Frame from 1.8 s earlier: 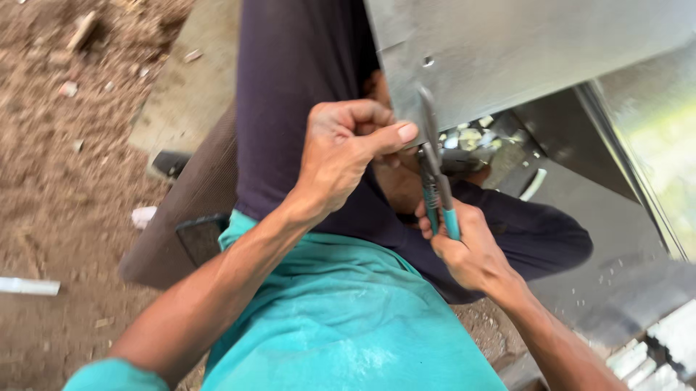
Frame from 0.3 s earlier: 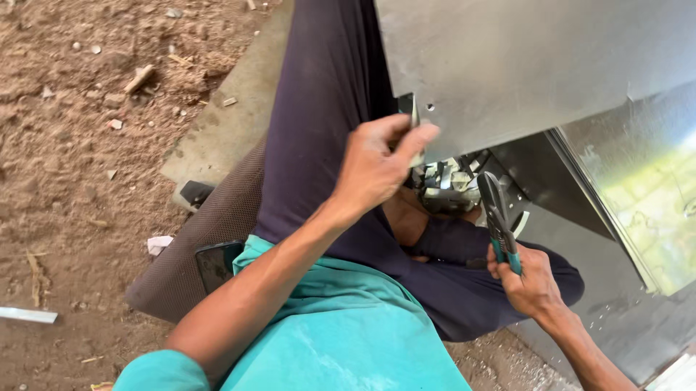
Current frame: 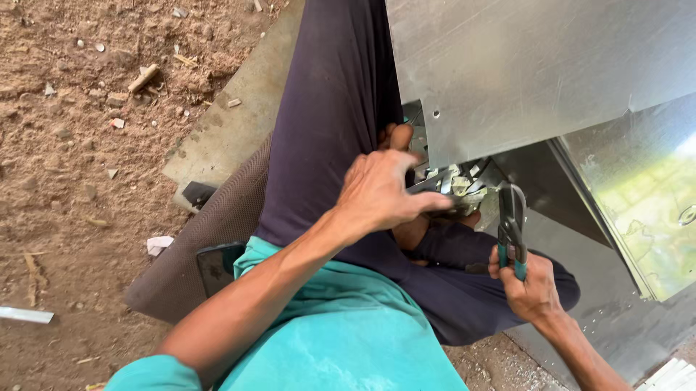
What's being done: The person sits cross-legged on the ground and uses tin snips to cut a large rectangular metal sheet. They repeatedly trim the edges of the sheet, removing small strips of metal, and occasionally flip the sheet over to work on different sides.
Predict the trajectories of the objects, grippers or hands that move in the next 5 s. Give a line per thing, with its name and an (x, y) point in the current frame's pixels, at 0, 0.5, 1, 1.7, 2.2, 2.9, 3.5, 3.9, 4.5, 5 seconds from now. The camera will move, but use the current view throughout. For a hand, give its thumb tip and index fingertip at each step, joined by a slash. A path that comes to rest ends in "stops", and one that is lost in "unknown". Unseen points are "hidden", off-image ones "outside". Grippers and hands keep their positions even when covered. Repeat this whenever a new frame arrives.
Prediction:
tin snips with teal handles: (511, 234) (449, 185) (445, 161) (486, 254) (514, 263) (507, 261) (457, 226) (440, 247) (432, 281) (470, 320)
notched metal sheet: (533, 67) (482, 63) (459, 59) (478, 87) (521, 144) (503, 128) (485, 127) (472, 50) (492, 19) (602, 134)
left hand: (443, 182)/(426, 175) (385, 131)/(392, 120) (351, 124)/(363, 97) (506, 190)/(497, 189) (542, 223)/(534, 217) (510, 218)/(503, 215) (457, 175)/(455, 166) (470, 140)/(453, 125) (437, 151)/(426, 113) (545, 261)/(531, 253)
right hand: (505, 267)/(495, 257) (473, 244)/(445, 215) (471, 205)/(469, 198) (435, 304)/(427, 279) (445, 296)/(447, 258) (449, 282)/(446, 277) (458, 276)/(449, 266) (439, 307)/(433, 305) (429, 301)/(427, 296) (467, 272)/(453, 258)

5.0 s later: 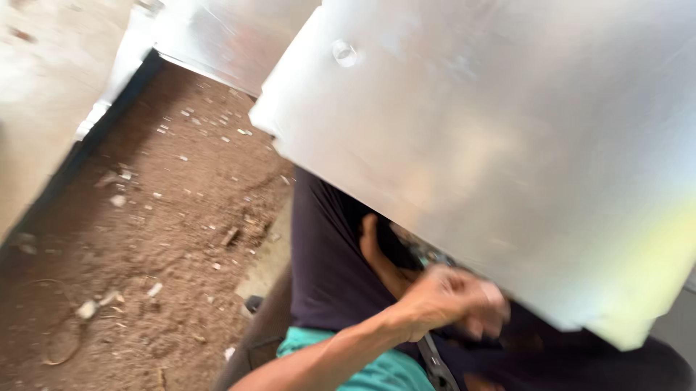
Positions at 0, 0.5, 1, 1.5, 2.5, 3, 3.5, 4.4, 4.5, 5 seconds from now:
tin snips with teal handles: (435, 364) (435, 364) (435, 364) (435, 364) (435, 364) (435, 364) (435, 364) (435, 364) (435, 364) outside
notched metal sheet: (489, 147) (583, 152) outside outside hidden hidden hidden hidden hidden hidden
large shiny metal sheet: (228, 38) (228, 38) (228, 38) (504, 55) (539, 140) (540, 162) (532, 163) (501, 158) (501, 158) (448, 191)
small dark metal template: hidden hidden hidden hidden (497, 345) (610, 386) outside (573, 356) (575, 364) (575, 364)
left hand: (481, 280)/(485, 279) (423, 258)/(433, 272) (506, 91)/(505, 66) (474, 101)/(482, 59) (512, 246)/(586, 272) (539, 277)/(605, 305) (543, 279)/(610, 300) (525, 333)/(557, 318) (554, 330)/(544, 321) (395, 216)/(401, 203)
right hand: (456, 317)/(446, 307) (614, 320)/(602, 324) (624, 104)/(636, 104) (563, 137)/(607, 119) (504, 355)/(517, 352) (614, 377)/(629, 379) outside (564, 377)/(584, 377) outside outside

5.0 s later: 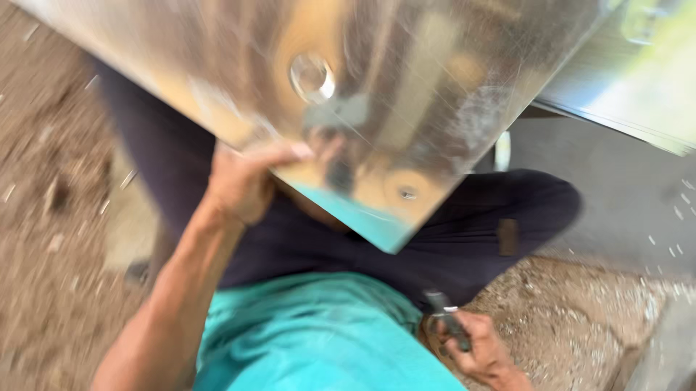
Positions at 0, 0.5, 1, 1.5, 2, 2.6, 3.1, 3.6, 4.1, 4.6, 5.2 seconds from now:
tin snips with teal handles: (448, 320) (399, 224) (454, 224) (455, 228) (445, 214) (460, 186) (485, 189) (515, 211) (512, 205) (462, 255) (406, 205)
large shiny metal sheet: (348, 92) (346, 95) (382, 112) (373, 87) (381, 95) (368, 89) (358, 68) (457, 72) (463, 83) (409, 102) (401, 100)
left hand: (297, 158)/(297, 133) (331, 199)/(332, 161) (329, 175)/(340, 173) (450, 166)/(445, 134) (446, 164)/(432, 113) (436, 171)/(438, 165) (406, 163)/(408, 168) (535, 171)/(532, 160) (559, 167)/(552, 151) (365, 171)/(363, 154) (368, 173)/(356, 122)
right hand: (455, 331)/(450, 315) (465, 288)/(432, 251) (492, 286)/(482, 274) (399, 288)/(389, 244) (392, 262)/(384, 248) (403, 239)/(396, 229) (437, 237)/(437, 237) (436, 243)/(435, 220) (433, 236)/(424, 234) (488, 311)/(459, 272) (478, 255)/(448, 219)

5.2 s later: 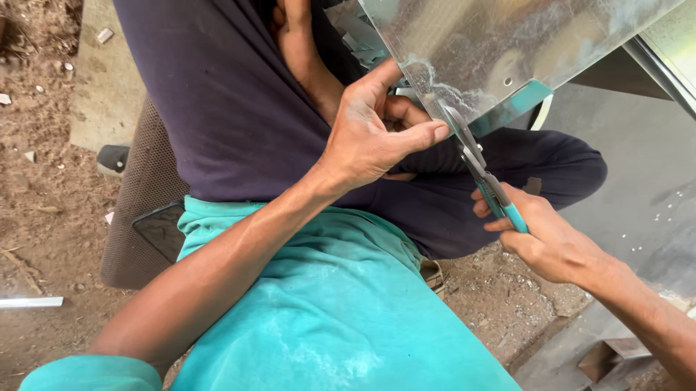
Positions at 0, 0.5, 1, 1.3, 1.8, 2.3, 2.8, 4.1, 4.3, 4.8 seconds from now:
tin snips with teal handles: (481, 172) (482, 167) (467, 179) (453, 234) (421, 239) (454, 236) (486, 193) (476, 170) (485, 176) (474, 164)
large shiny metal sheet: (500, 52) (503, 53) (483, 43) (459, 45) (377, 6) outside outside (481, 28) (479, 39) outside
curved metal offcut strip: (509, 109) (509, 109) (509, 109) (509, 109) (460, 120) (480, 142) hidden hidden hidden hidden
small metal offcut: (437, 114) (416, 100) (406, 112) hidden hidden hidden hidden hidden hidden hidden
left hand: (442, 128)/(439, 67) (441, 129)/(436, 60) (407, 140)/(413, 94) (424, 126)/(425, 109) (463, 130)/(457, 109) (404, 181)/(408, 137) (543, 135)/(543, 114) (495, 84)/(484, 76) (489, 79)/(479, 72) (536, 124)/(520, 117)
right hand: (508, 236)/(479, 195) (499, 224)/(494, 217) (493, 236)/(488, 234) (448, 290)/(443, 287) (415, 288)/(414, 290) (430, 281)/(419, 275) (439, 245)/(432, 216) (472, 236)/(461, 220) (483, 232)/(473, 227) (399, 193)/(396, 192)

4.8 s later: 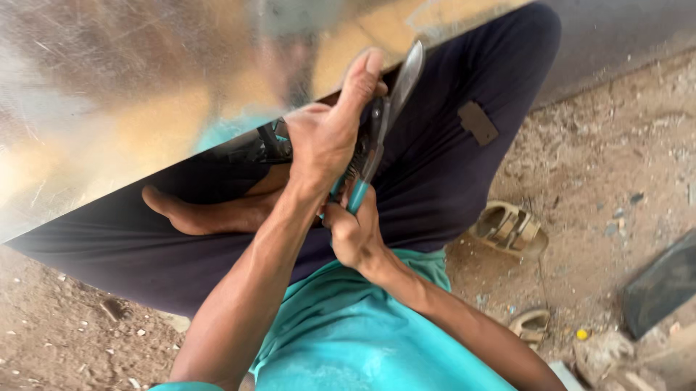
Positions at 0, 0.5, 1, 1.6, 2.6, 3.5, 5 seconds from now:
tin snips with teal handles: (378, 133) (462, 166) (539, 123) (315, 183) (303, 173) (402, 241) (353, 259)
large shiny metal sheet: (190, 81) outside (112, 5) (23, 159) (41, 189) (60, 116) (38, 135)
small dark metal template: (477, 123) (477, 123) (477, 123) (477, 123) (477, 123) (477, 123) (350, 21)
left hand: (370, 74)/(372, 67) (454, 62)/(446, 59) (78, 222)/(106, 194) (93, 205)/(114, 190) (203, 141)/(209, 119) (218, 99)/(231, 86) (162, 271)/(159, 281)
right hand: (331, 210)/(329, 210) (460, 239)/(457, 231) (444, 216)/(441, 207) (343, 245)/(325, 230) (277, 267)/(270, 252) (421, 291)/(421, 266) (298, 50)/(313, 59)

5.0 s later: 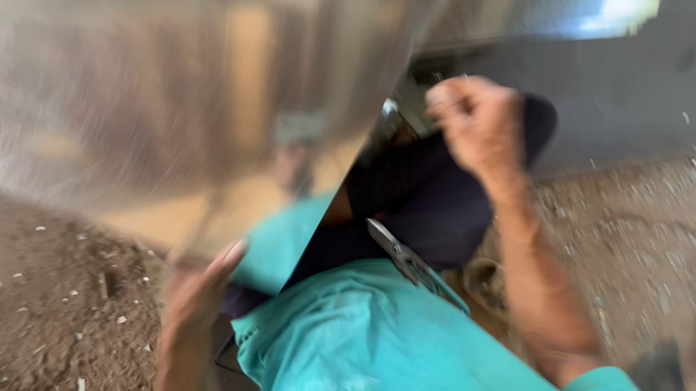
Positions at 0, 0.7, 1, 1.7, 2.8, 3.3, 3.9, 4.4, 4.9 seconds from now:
tin snips with teal handles: (411, 264) (411, 264) (411, 264) (411, 264) (411, 264) (411, 264) (467, 315) (478, 222) (469, 215)
large shiny metal sheet: (212, 119) (255, 98) (242, 98) (258, 107) (257, 106) (337, 94) (387, 101) (397, 111) (379, 115)
small dark metal template: (446, 106) (427, 109) (437, 103) (459, 91) (437, 214) (473, 223) stops
left hand: (239, 255)/(229, 265) (360, 166)/(366, 164) (363, 164)/(366, 162) (343, 166)/(353, 170) (388, 179)/(395, 181) (395, 162)/(394, 160) (477, 163)/(464, 160) (488, 159)/(482, 157) (477, 156)/(472, 154)
right hand: (435, 114)/(436, 122) (427, 112)/(433, 100) (418, 152)/(422, 140) (459, 100)/(447, 86) (439, 228)/(444, 224) (490, 258)/(514, 241) (462, 332)/(456, 320) (475, 285)/(452, 257) (455, 278)/(442, 270)

